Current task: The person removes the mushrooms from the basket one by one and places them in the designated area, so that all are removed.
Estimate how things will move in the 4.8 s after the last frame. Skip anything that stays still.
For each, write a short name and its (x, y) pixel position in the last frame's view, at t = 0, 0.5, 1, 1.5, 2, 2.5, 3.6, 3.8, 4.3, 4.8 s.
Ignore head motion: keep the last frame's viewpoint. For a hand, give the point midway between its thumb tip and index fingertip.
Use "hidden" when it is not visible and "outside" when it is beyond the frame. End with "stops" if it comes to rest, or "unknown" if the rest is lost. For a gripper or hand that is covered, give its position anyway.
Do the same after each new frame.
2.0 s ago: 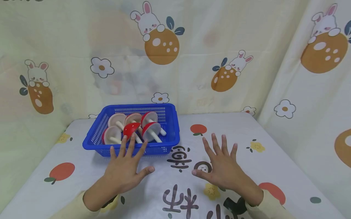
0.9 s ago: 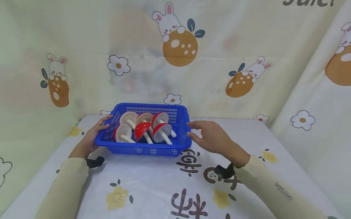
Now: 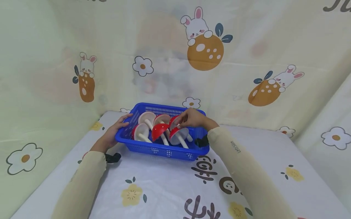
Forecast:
red-capped toy mushroom: (179, 136) (177, 136) (178, 137) (180, 123) (209, 106) (218, 120) (217, 126) stops
right hand: (184, 126) (182, 132) (186, 128) (194, 114) (225, 105) (233, 120) (233, 122) (224, 115) (189, 101) (175, 123)

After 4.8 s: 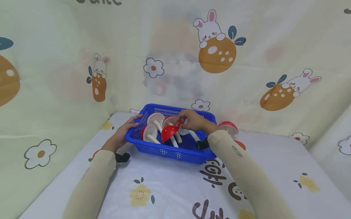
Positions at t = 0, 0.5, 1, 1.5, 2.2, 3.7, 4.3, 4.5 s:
red-capped toy mushroom: (170, 133) (169, 134) (171, 131) (190, 111) (247, 115) (261, 140) stops
right hand: (184, 125) (177, 129) (183, 126) (205, 107) (261, 114) (250, 129) (219, 114) (196, 113)

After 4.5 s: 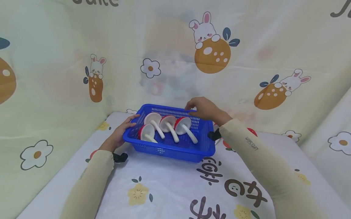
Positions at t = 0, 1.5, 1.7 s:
red-capped toy mushroom: (148, 133) (156, 120) (170, 110)
right hand: (192, 112) (169, 113) (180, 106)

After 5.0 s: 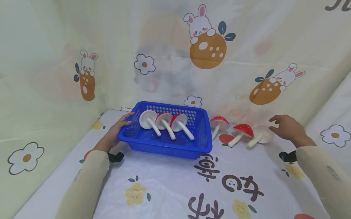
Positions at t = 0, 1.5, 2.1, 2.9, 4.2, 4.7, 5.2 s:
right hand: (271, 126) (278, 132) (273, 131) (274, 130) (187, 109) (185, 118) (191, 110)

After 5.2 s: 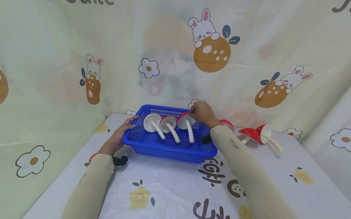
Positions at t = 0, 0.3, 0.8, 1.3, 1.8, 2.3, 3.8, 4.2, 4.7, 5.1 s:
red-capped toy mushroom: (187, 122) (194, 111) (229, 120) (229, 143) (227, 148) stops
red-capped toy mushroom: (168, 125) (168, 125) (168, 125) (168, 125) (168, 125) (168, 125) (168, 125) (171, 121) (190, 103) (225, 108)
right hand: (195, 113) (206, 104) (243, 115) (243, 138) (239, 143) (246, 137) (177, 119) (182, 115) (205, 101) (240, 108)

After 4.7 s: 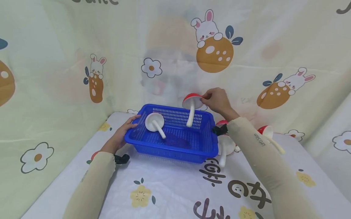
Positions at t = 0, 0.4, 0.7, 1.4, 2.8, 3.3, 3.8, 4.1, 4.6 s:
red-capped toy mushroom: (192, 103) (227, 109) (245, 128) (251, 152) stops
right hand: (207, 101) (242, 109) (260, 128) (265, 148) (243, 123) (178, 103) (161, 114) (161, 118) (167, 112)

